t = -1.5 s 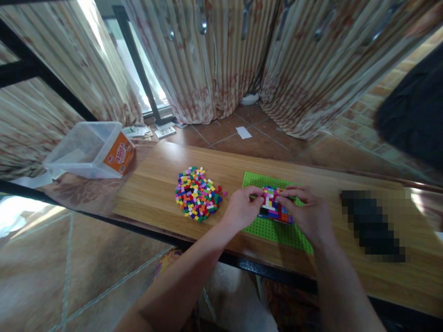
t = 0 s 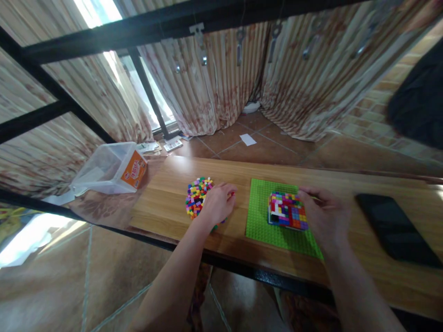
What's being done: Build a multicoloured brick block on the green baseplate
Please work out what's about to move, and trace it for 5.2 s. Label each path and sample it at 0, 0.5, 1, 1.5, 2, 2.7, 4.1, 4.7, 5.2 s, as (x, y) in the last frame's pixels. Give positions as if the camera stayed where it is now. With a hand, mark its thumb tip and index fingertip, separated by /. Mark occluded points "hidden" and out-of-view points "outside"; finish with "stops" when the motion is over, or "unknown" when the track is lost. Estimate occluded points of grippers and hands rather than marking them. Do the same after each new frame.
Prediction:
small red brick: (231, 195) (271, 203) (296, 202) (291, 203) hidden hidden hidden hidden hidden
small pink brick: hidden hidden (232, 200) (234, 201) (255, 199) (280, 202) hidden hidden hidden
left hand: (232, 197)/(238, 195) (276, 209)/(274, 189) (234, 192)/(236, 192) (232, 203)/(236, 204) (255, 201)/(256, 199) (284, 203)/(280, 194) (271, 204)/(277, 202) (258, 199)/(262, 196) (226, 212)/(234, 207)
right hand: (299, 191)/(297, 191) (275, 205)/(265, 202) (301, 201)/(298, 202) (293, 201)/(293, 202) (292, 201)/(294, 201) (282, 205)/(275, 204) (305, 203)/(302, 201) (295, 197)/(296, 197) (299, 196)/(299, 195)

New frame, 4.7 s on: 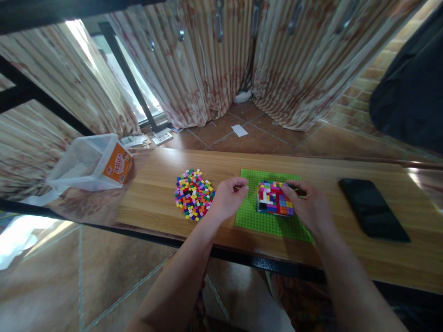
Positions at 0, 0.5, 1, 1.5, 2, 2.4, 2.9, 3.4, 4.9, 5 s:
small green brick: hidden hidden hidden (250, 189) (263, 191) (254, 190) (256, 191) (260, 189) (299, 189) (296, 191)
small red brick: hidden hidden (220, 192) (272, 186) (290, 185) (289, 191) (288, 192) hidden hidden hidden
left hand: (247, 189)/(251, 185) (216, 203)/(223, 198) (216, 197)/(224, 196) (251, 189)/(252, 181) (265, 190)/(266, 183) (259, 184)/(258, 186) stops
right hand: (282, 185)/(283, 185) (286, 184)/(286, 183) (286, 183)/(285, 183) (275, 188)/(268, 181) (293, 187)/(289, 186) (290, 192)/(288, 193) (285, 192)/(288, 191) (284, 188)/(286, 189) (302, 190)/(299, 191) (300, 192)/(296, 193)

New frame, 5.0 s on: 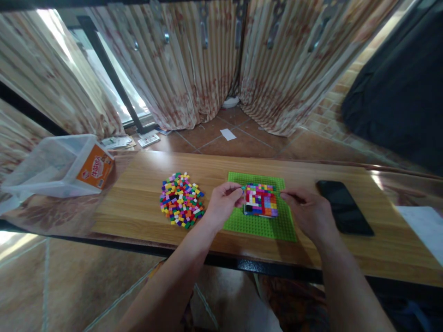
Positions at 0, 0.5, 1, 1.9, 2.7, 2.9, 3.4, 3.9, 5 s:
left hand: (247, 190)/(243, 190) (246, 192)/(245, 192) (244, 193)/(245, 192) (252, 196)/(251, 195) (235, 200)/(241, 197) (241, 205)/(251, 198) (241, 206)/(256, 201) (242, 206)/(256, 203) (242, 199)/(248, 194)
right hand: (282, 194)/(279, 195) (275, 195)/(273, 195) (278, 188)/(274, 191) (264, 192)/(259, 192) (255, 193)/(250, 194) (251, 195)/(248, 194) (250, 194)/(247, 196) (250, 196)/(246, 198) (259, 195)/(256, 196)

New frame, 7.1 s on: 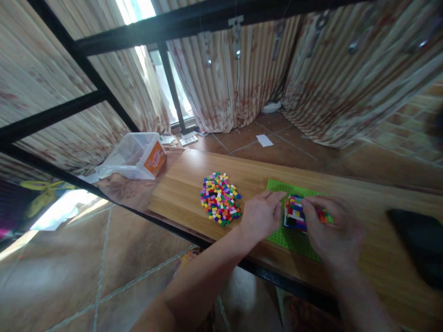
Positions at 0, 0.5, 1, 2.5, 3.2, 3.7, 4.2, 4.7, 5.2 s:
pile of loose multicoloured bricks: (221, 197) (220, 198) (222, 197) (239, 203) (232, 202) (235, 202) (233, 202) (240, 202) (240, 202)
left hand: (279, 204)/(286, 195) (203, 173)/(201, 167) (222, 181)/(223, 175) (247, 182)/(250, 183) (215, 175)/(217, 175) (231, 176)/(233, 177) (228, 169)/(233, 178) (255, 189)/(258, 185) (288, 210)/(294, 201)
right hand: (306, 202)/(302, 203) (217, 225)/(234, 195) (218, 209)/(228, 190) (249, 197)/(256, 189) (257, 189)/(254, 182) (254, 185)/(251, 189) (252, 185)/(249, 189) (318, 198)/(313, 194) (311, 209)/(306, 208)

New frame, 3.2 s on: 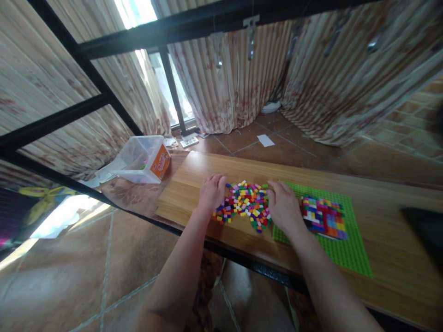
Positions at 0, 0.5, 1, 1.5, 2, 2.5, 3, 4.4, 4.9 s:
left hand: (225, 178)/(226, 178) (241, 178)/(243, 178) (239, 171)/(244, 180) (268, 190)/(271, 187) (304, 211)/(310, 202) (305, 212)/(312, 203) (309, 215)/(321, 208) (240, 177)/(242, 179) (323, 210)/(315, 197)
right hand: (270, 190)/(265, 184) (265, 186)/(261, 190) (264, 187)/(260, 191) (337, 199)/(331, 195) (330, 211)/(323, 209) (328, 208)/(322, 207) (326, 207)/(322, 205) (348, 201)/(343, 200) (323, 209)/(312, 205)

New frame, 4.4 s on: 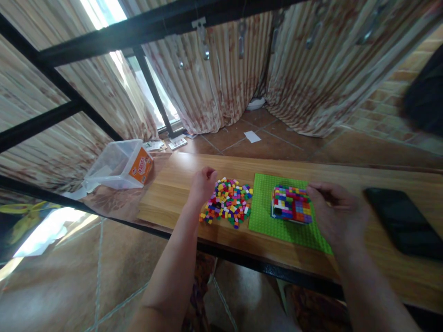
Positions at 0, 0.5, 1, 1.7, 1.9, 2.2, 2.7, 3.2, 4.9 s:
small blue brick: hidden (278, 195) (301, 195) (296, 198) (295, 198) hidden hidden hidden hidden
left hand: (216, 175)/(219, 177) (283, 199)/(280, 188) (272, 193)/(273, 190) (276, 202)/(284, 199) (277, 202)/(284, 199) (276, 202)/(284, 198) (275, 199)/(284, 196) (277, 195)/(280, 195) (277, 195)/(280, 195)
right hand: (308, 188)/(305, 188) (285, 198)/(277, 195) (302, 197)/(297, 195) (297, 198)/(296, 200) (295, 198)/(296, 198) (293, 197)/(295, 200) (397, 204)/outside (368, 209)/(417, 214) outside

